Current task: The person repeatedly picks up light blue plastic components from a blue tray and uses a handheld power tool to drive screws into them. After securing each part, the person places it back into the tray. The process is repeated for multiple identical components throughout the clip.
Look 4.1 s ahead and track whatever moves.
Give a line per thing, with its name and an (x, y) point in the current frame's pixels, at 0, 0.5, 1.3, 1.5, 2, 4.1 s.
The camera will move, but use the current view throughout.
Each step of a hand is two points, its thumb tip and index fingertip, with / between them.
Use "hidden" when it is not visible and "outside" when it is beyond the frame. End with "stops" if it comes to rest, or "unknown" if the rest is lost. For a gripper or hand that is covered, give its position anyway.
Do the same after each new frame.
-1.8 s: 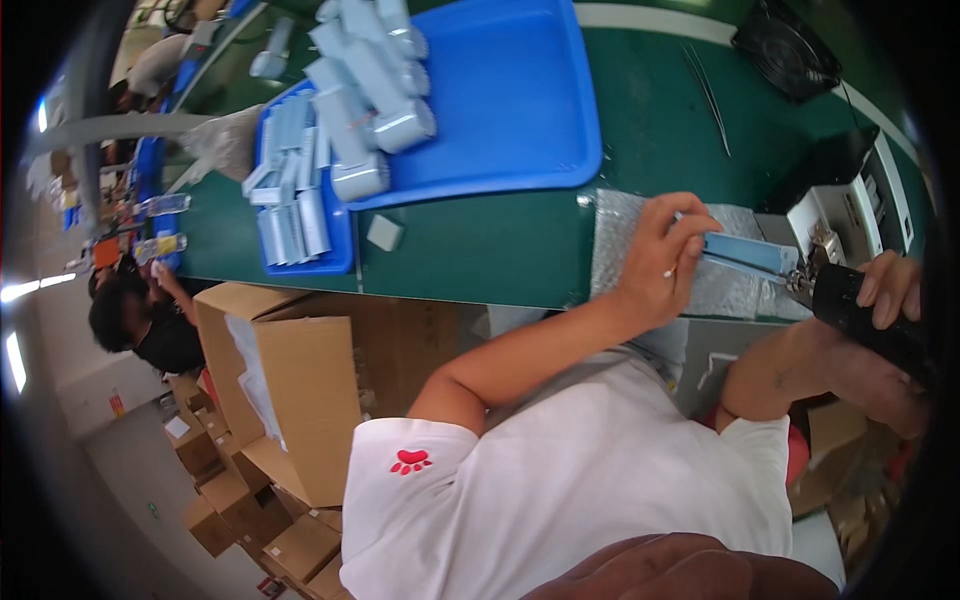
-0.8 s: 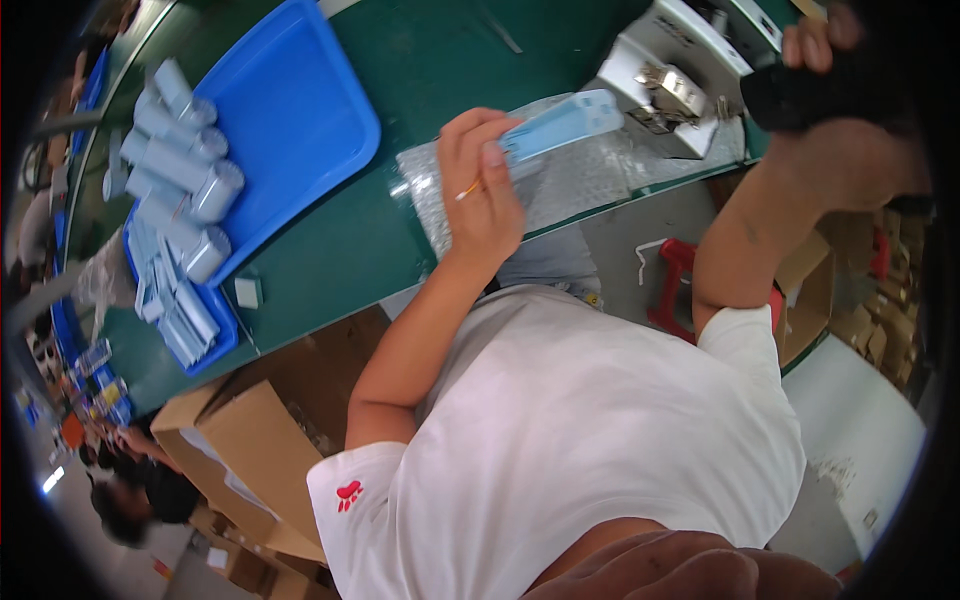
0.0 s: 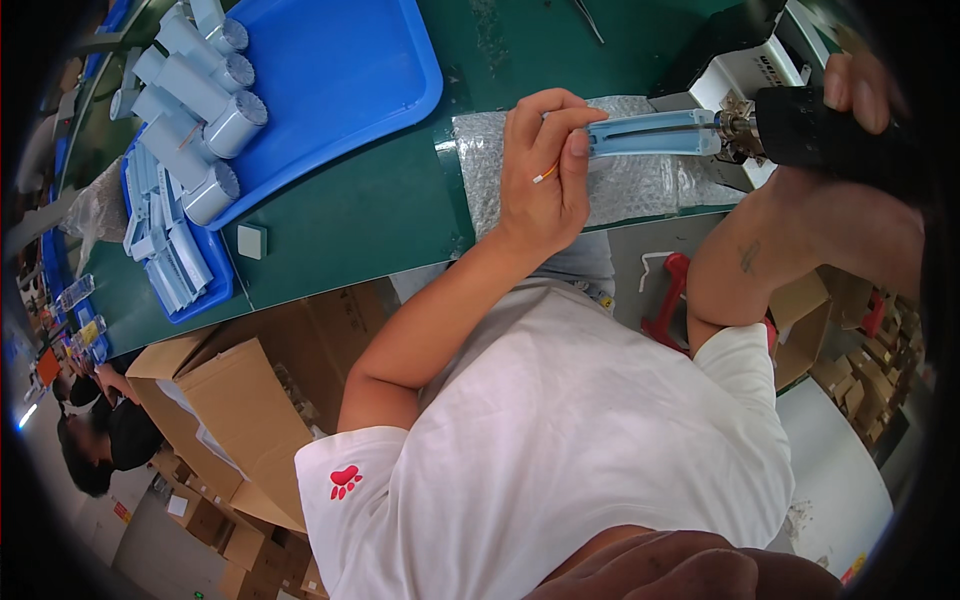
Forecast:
black electric screwdriver: (825, 132) (829, 156) (926, 280) hidden (881, 157) (835, 150)
light blue plastic component: (639, 135) (643, 141) outside outside hidden hidden
left hand: (579, 130)/(597, 121) (578, 132)/(598, 123) outside outside (261, 65)/(206, 76) (587, 136)/(618, 124)

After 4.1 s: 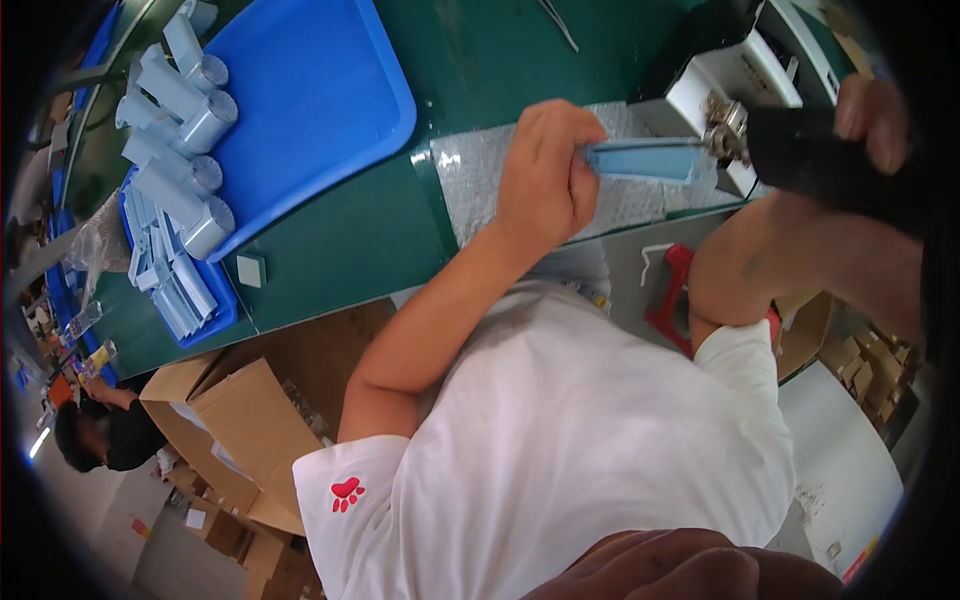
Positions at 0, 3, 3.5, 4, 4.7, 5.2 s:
black electric screwdriver: (822, 153) (840, 177) (846, 185) (851, 192) (815, 156) (858, 209)
light blue plastic component: (633, 160) (615, 138) (598, 137) (627, 142) (631, 141) (626, 158)
left hand: (565, 149)/(595, 135) (557, 130)/(569, 122) (554, 134)/(566, 124) (558, 132)/(573, 123) (559, 130)/(572, 122) (560, 138)/(574, 127)

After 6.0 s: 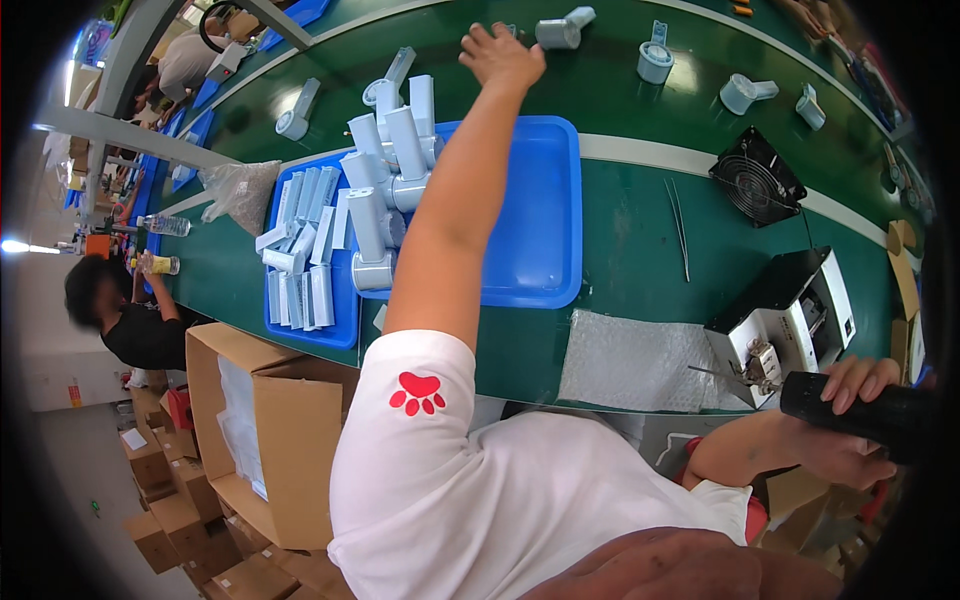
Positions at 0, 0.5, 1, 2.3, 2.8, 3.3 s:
black electric screwdriver: (849, 409) (838, 409) (827, 408) (844, 393) (835, 401) (826, 410)
light blue plastic component: (540, 109) (603, 188) (694, 340) (691, 359) (691, 341) (690, 354)
left hand: (533, 42)/(496, 31) (574, 180)/(578, 180) (648, 323)/(661, 318) (654, 338)/(667, 338) (645, 319)/(659, 313) (650, 329)/(663, 328)

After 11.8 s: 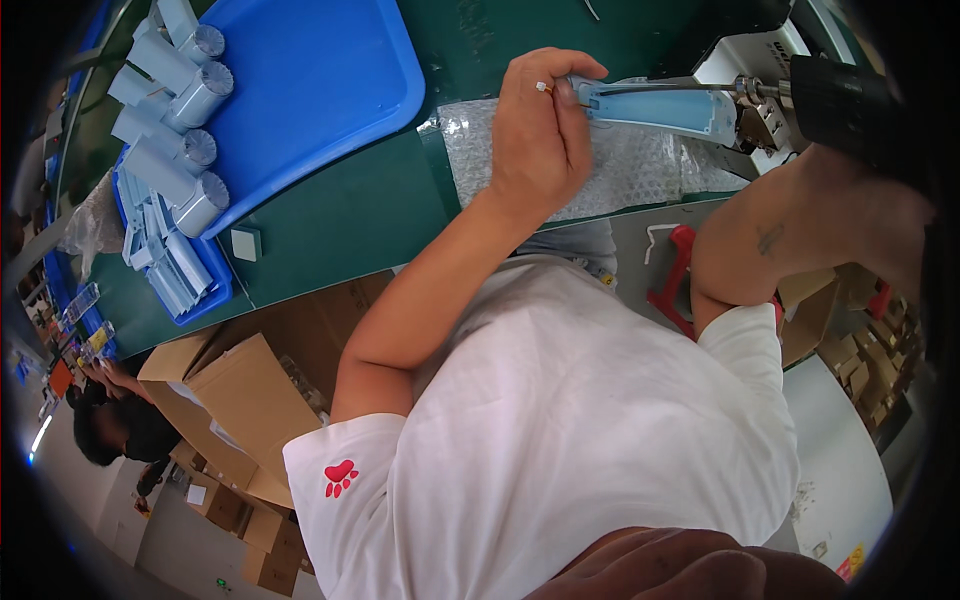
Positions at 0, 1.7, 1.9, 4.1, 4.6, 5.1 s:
black electric screwdriver: (855, 111) hidden (899, 260) hidden (875, 174) (861, 165)
light blue plastic component: (645, 108) (650, 119) (660, 144) (641, 123) (658, 132) (661, 131)
left hand: (561, 79)/(581, 66) (571, 95)/(594, 100) (585, 112)/(603, 114) (563, 103)/(585, 104) (573, 105)/(594, 107) (575, 104)/(596, 107)

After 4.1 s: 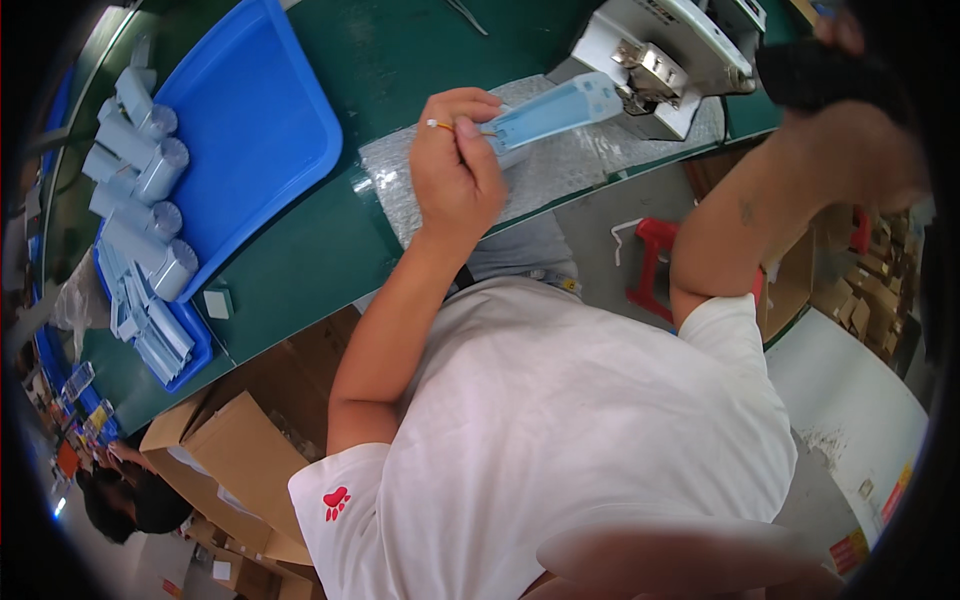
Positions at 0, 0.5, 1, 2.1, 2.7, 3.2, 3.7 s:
black electric screwdriver: hidden (767, 65) (746, 62) (902, 172) (835, 102) (831, 125) (826, 149)
light blue plastic component: (543, 115) (558, 119) (560, 117) outside hidden hidden hidden
light blue plastic component: hidden hidden hidden (133, 55) (172, 24) (274, 7) (541, 98)
left hand: (465, 117)/(488, 113) (474, 116)/(497, 113) (474, 115)/(497, 113) outside (181, 24)/(159, 31) (237, 15)/outside (475, 102)/(501, 96)

